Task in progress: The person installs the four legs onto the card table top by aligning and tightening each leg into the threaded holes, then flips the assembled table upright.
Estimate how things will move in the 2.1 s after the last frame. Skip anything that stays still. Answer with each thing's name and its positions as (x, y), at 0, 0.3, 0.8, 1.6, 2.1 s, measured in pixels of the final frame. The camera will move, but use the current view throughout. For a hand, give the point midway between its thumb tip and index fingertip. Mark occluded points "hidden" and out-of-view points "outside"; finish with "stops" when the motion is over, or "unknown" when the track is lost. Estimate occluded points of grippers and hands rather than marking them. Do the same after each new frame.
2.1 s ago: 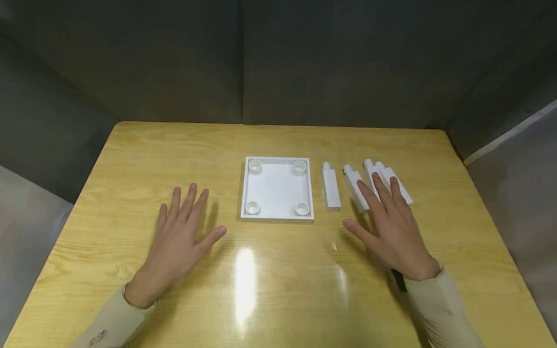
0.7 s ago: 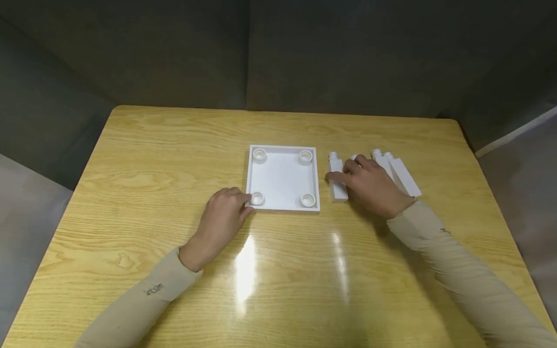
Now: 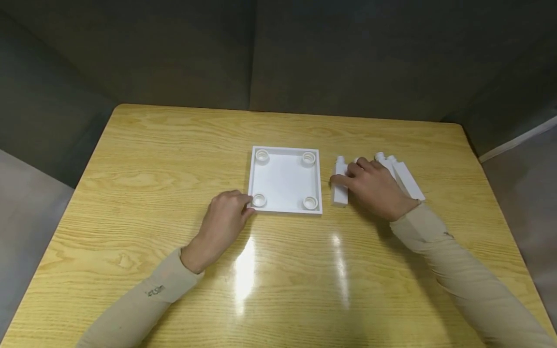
white square table leg with threaded tip: (340, 181) (342, 179) (346, 157) (342, 146) (332, 144)
right hand: (350, 179) (353, 175) (357, 157) (353, 143) (343, 142)

